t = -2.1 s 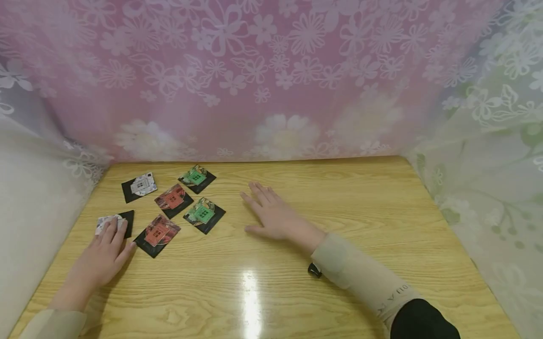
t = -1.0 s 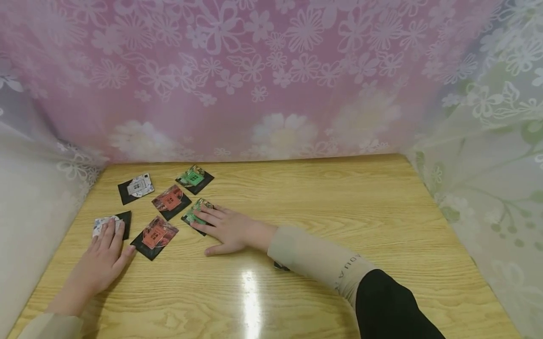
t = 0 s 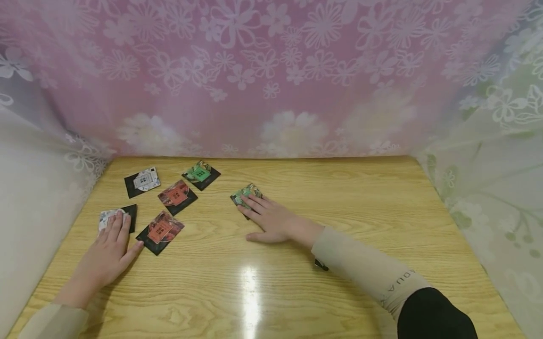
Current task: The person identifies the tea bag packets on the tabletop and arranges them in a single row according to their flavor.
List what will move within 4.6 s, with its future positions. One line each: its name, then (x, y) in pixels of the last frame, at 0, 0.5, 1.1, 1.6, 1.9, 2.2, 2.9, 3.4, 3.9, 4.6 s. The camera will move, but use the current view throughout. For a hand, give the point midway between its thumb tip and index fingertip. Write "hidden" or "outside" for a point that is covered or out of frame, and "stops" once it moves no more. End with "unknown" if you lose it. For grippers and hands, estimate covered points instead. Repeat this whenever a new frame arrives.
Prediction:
green and black tea packet: (250, 201) (290, 191) (327, 189) (354, 189) (368, 190) (378, 191) (389, 192) stops
right hand: (247, 220) (286, 207) (320, 201) (346, 198) (359, 199) (371, 199) (380, 199) (377, 198) (346, 194) (289, 190)

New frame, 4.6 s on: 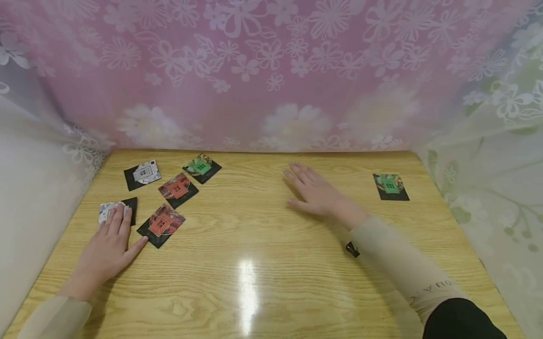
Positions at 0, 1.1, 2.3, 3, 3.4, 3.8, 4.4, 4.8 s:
green and black tea packet: (202, 169) (202, 169) (218, 170) (260, 175) (286, 177) (316, 179) (330, 185) (331, 185)

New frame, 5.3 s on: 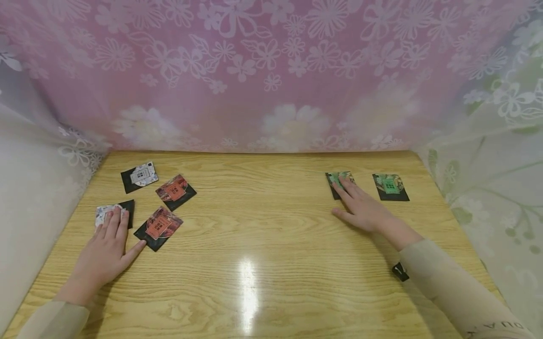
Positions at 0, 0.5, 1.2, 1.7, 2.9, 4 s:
right hand: (338, 195) (344, 193) (345, 194) (333, 192) (242, 203) (173, 245)

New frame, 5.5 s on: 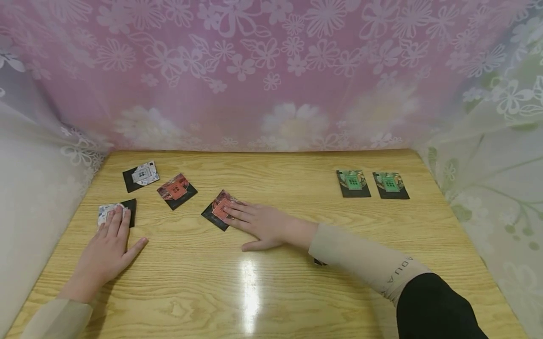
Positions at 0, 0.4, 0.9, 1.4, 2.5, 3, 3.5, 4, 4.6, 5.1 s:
red and black tea packet: (223, 210) (250, 202) (279, 196) (298, 193) (297, 192) (302, 189) (313, 185) stops
right hand: (237, 233) (264, 225) (293, 217) (311, 214) (290, 205) (300, 202) (314, 200) unknown

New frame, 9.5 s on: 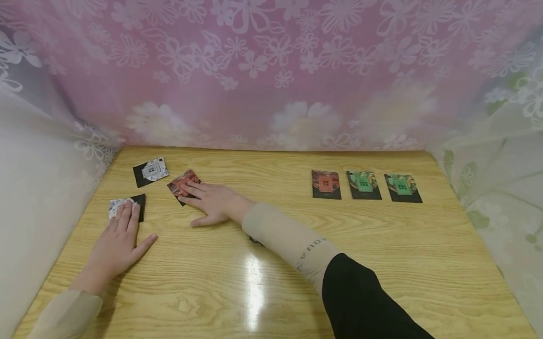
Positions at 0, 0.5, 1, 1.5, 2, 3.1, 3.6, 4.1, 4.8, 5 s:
red and black tea packet: (187, 187) (213, 178) (243, 174) (263, 178) (277, 182) (291, 183) stops
white and black tea packet: (126, 209) (126, 209) (126, 209) (126, 209) (126, 209) (126, 209) (126, 209) (153, 208) (205, 191) (219, 188)
right hand: (191, 210) (212, 200) (240, 196) (259, 200) (270, 204) (279, 202) (279, 202) unknown

